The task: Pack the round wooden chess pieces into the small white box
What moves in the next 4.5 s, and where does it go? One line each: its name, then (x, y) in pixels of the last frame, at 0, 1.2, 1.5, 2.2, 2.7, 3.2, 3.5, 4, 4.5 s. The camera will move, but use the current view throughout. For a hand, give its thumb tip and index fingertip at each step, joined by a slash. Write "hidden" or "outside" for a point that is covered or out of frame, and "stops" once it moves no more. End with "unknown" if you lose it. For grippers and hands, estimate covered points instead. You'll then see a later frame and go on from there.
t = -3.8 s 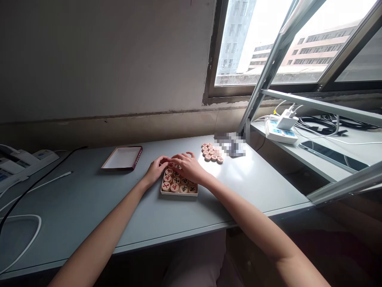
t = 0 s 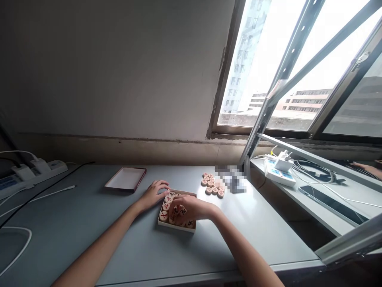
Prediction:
round wooden piece with red character: hidden (164, 201) (185, 182) (201, 187) hidden hidden hidden hidden hidden
round wooden piece with red character: hidden hidden (162, 210) (162, 210) (162, 210) (201, 186) hidden hidden hidden
round wooden piece with red character: (164, 216) (164, 216) (164, 216) (164, 216) (164, 216) (164, 216) (164, 216) (154, 211) (171, 194)
left hand: (169, 191)/(171, 191) (165, 193)/(165, 194) (165, 193)/(165, 194) (165, 193)/(166, 194) (165, 193)/(170, 192) (162, 189)/(167, 180) (160, 187)/(165, 182) (160, 188)/(166, 187) (160, 188)/(167, 187)
right hand: (177, 224)/(169, 216) (165, 207)/(162, 198) (183, 184)/(185, 182) (201, 178)/(199, 180) (163, 214)/(157, 209) (198, 181)/(197, 180) (183, 190)/(180, 184) (160, 215)/(155, 212) (171, 201)/(169, 195)

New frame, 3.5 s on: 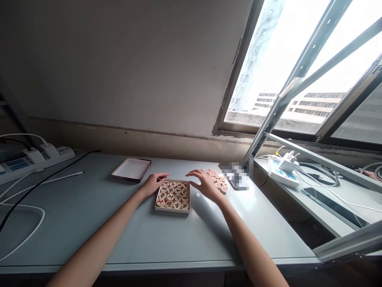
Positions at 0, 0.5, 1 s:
round wooden piece with red character: (160, 202) (162, 200) (179, 185)
right hand: (189, 182)/(185, 177) (166, 204)/(162, 201) (177, 192)/(175, 186)

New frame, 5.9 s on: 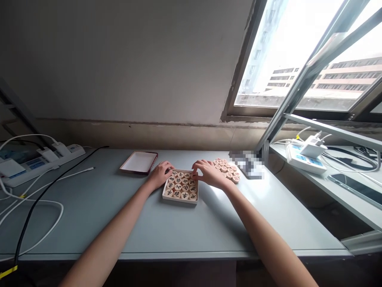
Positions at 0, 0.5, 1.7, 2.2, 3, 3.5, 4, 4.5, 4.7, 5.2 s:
round wooden piece with black character: (195, 176) (196, 176) (195, 178) (194, 181) (206, 167) hidden hidden hidden hidden hidden
round wooden piece with black character: (193, 189) (193, 189) (193, 189) (193, 189) (193, 189) (193, 188) (208, 175) (214, 176) stops
round wooden piece with black character: hidden hidden hidden hidden hidden hidden (187, 177) (187, 177) (190, 176) (201, 165)
right hand: (193, 177)/(194, 175) (193, 176)/(194, 174) (192, 186)/(192, 182) (192, 185)/(193, 179) (204, 167)/(204, 165) (191, 189)/(192, 184) (205, 177)/(207, 173) (192, 178)/(188, 171) (190, 180)/(189, 172) (200, 166)/(202, 164)

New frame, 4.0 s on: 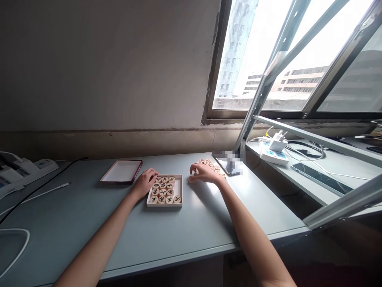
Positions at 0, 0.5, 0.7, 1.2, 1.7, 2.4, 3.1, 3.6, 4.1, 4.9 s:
round wooden piece with black character: (171, 181) (171, 181) (174, 179) (185, 168) (189, 172) (189, 172) (189, 172) (189, 172) (189, 172) hidden
right hand: (189, 179)/(190, 175) (176, 182)/(172, 175) (174, 184)/(173, 176) (183, 169)/(185, 167) (221, 138)/(216, 145) (224, 144)/(220, 150) (218, 157)/(220, 151) (222, 139)/(217, 144) (217, 140)/(215, 148) (170, 188)/(166, 182)

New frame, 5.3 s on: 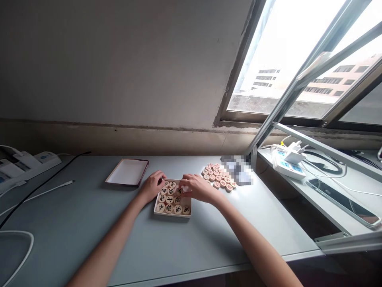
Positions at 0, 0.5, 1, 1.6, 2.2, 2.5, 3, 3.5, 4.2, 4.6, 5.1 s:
round wooden piece with black character: (181, 190) (198, 181) hidden hidden hidden hidden hidden hidden hidden hidden hidden
round wooden piece with black character: (178, 200) (178, 200) (178, 200) (182, 195) (203, 180) (209, 188) hidden hidden hidden hidden hidden
round wooden piece with black character: (186, 210) (186, 210) (186, 210) (186, 210) (186, 210) (186, 210) (184, 203) (199, 191) hidden hidden hidden
round wooden piece with black character: (178, 210) (178, 210) (178, 210) (178, 210) (178, 210) (178, 210) (178, 210) (178, 210) (178, 210) (181, 205) (204, 196)
right hand: (182, 194)/(180, 187) (200, 187)/(199, 181) (191, 185)/(185, 185) (179, 199)/(180, 194) (205, 184)/(203, 181) (213, 190)/(213, 189) (182, 206)/(182, 202) (197, 192)/(199, 190) (182, 209)/(180, 200) (182, 207)/(179, 204) (200, 197)/(203, 192)

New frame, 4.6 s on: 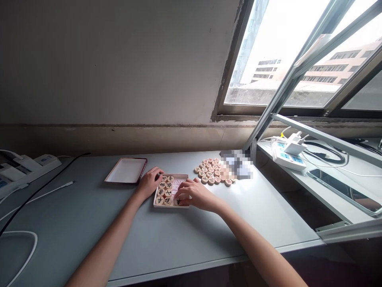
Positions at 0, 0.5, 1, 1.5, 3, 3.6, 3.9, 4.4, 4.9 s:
small white box: (171, 191) (171, 191) (171, 191) (171, 191) (177, 202) stops
round wooden piece with black character: (178, 200) (202, 190) (211, 185) (212, 183) hidden hidden hidden hidden hidden
round wooden piece with black character: (169, 185) (169, 185) (169, 185) (169, 185) (169, 185) (169, 185) (180, 194) (202, 183) hidden
round wooden piece with black character: (168, 193) (168, 193) (168, 193) (168, 193) (168, 193) (168, 193) (168, 193) (168, 193) (173, 203)
left hand: (161, 174)/(164, 176) (162, 174)/(164, 176) (162, 174)/(164, 176) (162, 174)/(164, 176) (171, 180)/(172, 182) (170, 179)/(171, 181) (166, 182)/(169, 183) (167, 181)/(169, 183) (166, 184)/(169, 184)
right hand: (180, 202)/(177, 199) (198, 191)/(201, 187) (211, 182)/(212, 182) (209, 186)/(212, 184) (207, 189)/(202, 183) (191, 188)/(187, 183) (177, 203)/(177, 195) (203, 188)/(200, 185) (174, 210)/(171, 204)

